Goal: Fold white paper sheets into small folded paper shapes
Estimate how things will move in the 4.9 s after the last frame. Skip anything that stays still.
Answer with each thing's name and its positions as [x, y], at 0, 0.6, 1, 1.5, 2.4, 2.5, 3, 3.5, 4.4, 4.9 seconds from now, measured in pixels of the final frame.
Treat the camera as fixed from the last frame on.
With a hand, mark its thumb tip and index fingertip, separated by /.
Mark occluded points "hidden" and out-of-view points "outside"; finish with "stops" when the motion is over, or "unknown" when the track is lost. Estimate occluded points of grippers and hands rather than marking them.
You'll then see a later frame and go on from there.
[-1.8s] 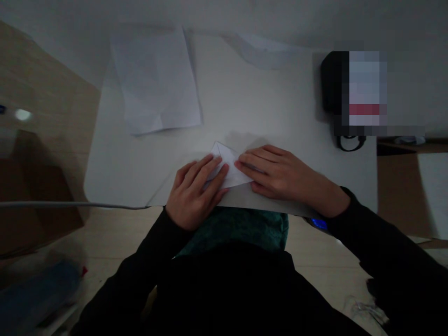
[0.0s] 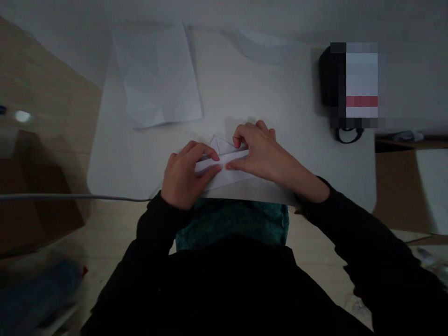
folded white paper: [224, 165] [223, 166] [224, 164] [223, 165] [220, 164] [220, 165] [222, 187] [228, 169] [231, 178] [231, 174]
left hand: [220, 166]/[216, 160] [190, 175]/[208, 173] [229, 191]/[239, 168] [212, 191]/[217, 170] [198, 194]/[200, 178] [202, 194]/[199, 179] [205, 201]/[208, 188] [219, 166]/[213, 139] [221, 188]/[222, 187] [220, 180]/[215, 184]
right hand: [224, 162]/[235, 149] [242, 154]/[257, 145] [244, 158]/[242, 160] [248, 154]/[251, 154] [265, 163]/[252, 155] [265, 164]/[255, 151] [227, 210]/[212, 199] [251, 177]/[268, 141] [243, 187]/[240, 184] [240, 174]/[250, 177]

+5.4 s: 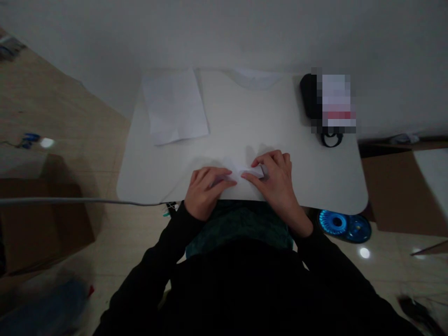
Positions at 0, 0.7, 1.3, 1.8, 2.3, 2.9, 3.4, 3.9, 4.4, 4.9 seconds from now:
folded white paper: [237, 174] [235, 176] [229, 179] [244, 97] [243, 131] [245, 119] [242, 115] [240, 118] stops
left hand: [224, 184]/[235, 182] [216, 197]/[229, 186] [205, 209]/[215, 205] [217, 96]/[215, 95] [261, 89]/[268, 118] [257, 115]/[252, 119] [253, 115]/[244, 113] [251, 119]/[243, 117] [250, 122]/[240, 121] [252, 119]/[245, 116]
right hand: [242, 172]/[252, 166] [255, 186]/[247, 181] [247, 188]/[248, 168] [260, 105]/[259, 105] [256, 119]/[256, 110] [261, 108]/[270, 100] [269, 90]/[259, 110] [257, 117]/[255, 116] [254, 122]/[255, 123] [251, 124]/[253, 125]

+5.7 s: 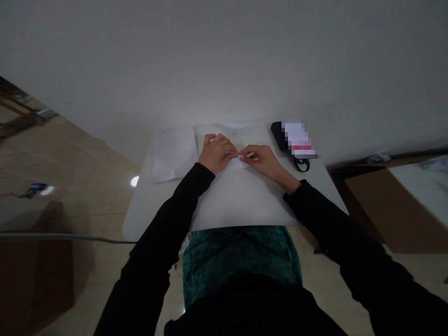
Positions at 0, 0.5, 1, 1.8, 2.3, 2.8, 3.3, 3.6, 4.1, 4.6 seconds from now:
folded white paper: [233, 160] [236, 137] [232, 135] [232, 134] [231, 139] [232, 144] [234, 142] stops
left hand: [240, 155]/[237, 155] [222, 134]/[217, 131] [219, 130]/[216, 126] [220, 132]/[215, 134] [216, 133]/[213, 136] [219, 141]/[217, 149] [220, 141]/[218, 144] [220, 142]/[218, 141] [220, 134]/[218, 140] [220, 143]/[221, 140]
right hand: [238, 158]/[238, 159] [251, 141]/[252, 141] [245, 147]/[245, 147] [246, 146]/[246, 145] [248, 144]/[248, 143] stops

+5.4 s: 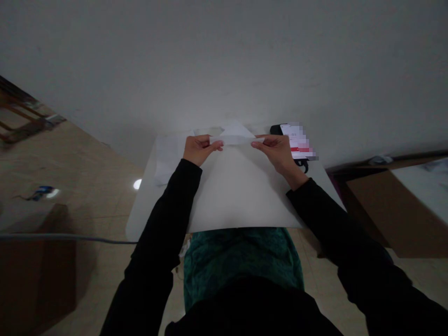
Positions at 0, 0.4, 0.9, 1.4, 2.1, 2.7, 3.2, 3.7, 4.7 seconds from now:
folded white paper: [235, 133] [240, 130] [234, 138] [228, 137] [228, 137] [228, 137] [231, 138] [241, 161] [244, 166]
left hand: [224, 143]/[221, 143] [223, 137]/[218, 132] [228, 136]/[220, 124] [238, 148]/[236, 144] [238, 149]/[237, 146] [242, 152]/[236, 147] [240, 148]/[233, 137] [223, 175]/[231, 151] [225, 171]/[226, 163]
right hand: [251, 144]/[252, 140] [256, 138]/[261, 136] [249, 154]/[243, 153] [242, 152]/[243, 153] [243, 150]/[245, 151] [241, 151]/[250, 151] [245, 146]/[251, 147] [254, 154]/[255, 155] [255, 159]/[255, 159]

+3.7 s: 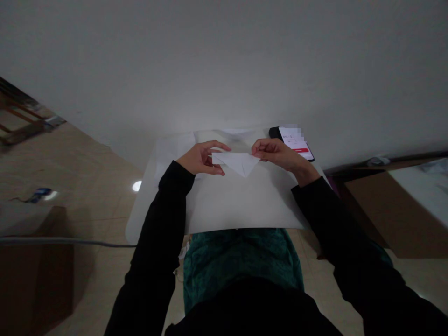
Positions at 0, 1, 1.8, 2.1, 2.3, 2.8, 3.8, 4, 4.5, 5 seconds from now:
folded white paper: [240, 162] [244, 167] [242, 166] [240, 165] [238, 161] [229, 154] [234, 147] stops
left hand: [222, 176]/[230, 152] [224, 172]/[225, 165] [227, 166]/[219, 162] [227, 161]/[217, 155] [227, 154]/[217, 153] [216, 135]/[206, 136] [238, 151]/[229, 147] [238, 150]/[230, 147] [236, 150]/[224, 141] [237, 150]/[226, 139]
right hand: [253, 156]/[254, 157] [254, 160]/[254, 161] [253, 158]/[250, 153] [250, 159]/[251, 156] [248, 159]/[252, 158] [243, 153]/[247, 156] [237, 155]/[240, 157] stops

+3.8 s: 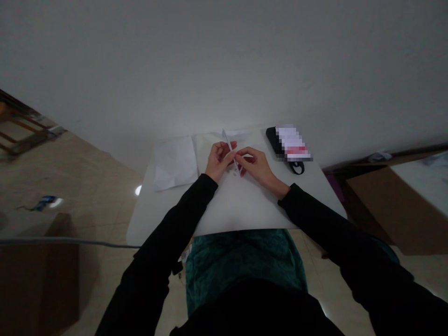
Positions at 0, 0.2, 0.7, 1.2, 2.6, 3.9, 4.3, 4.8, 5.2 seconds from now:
folded white paper: [230, 149] [231, 150] [230, 150] [231, 151] [236, 158] [235, 159] [237, 165] [237, 163] [239, 161]
left hand: [234, 153]/[225, 149] [234, 152]/[227, 149] [233, 152]/[221, 143] [233, 152]/[223, 142] [232, 158]/[231, 145] [232, 149]/[230, 153] [236, 155]/[236, 160] [241, 157]/[237, 154] [238, 151]/[234, 155]
right hand: [234, 157]/[237, 158] [234, 158]/[237, 158] [234, 159]/[235, 158] [235, 157]/[236, 157] [244, 154]/[239, 151] [240, 150]/[242, 152] [239, 153]/[237, 157] [244, 150]/[241, 152] [244, 150]/[246, 158]

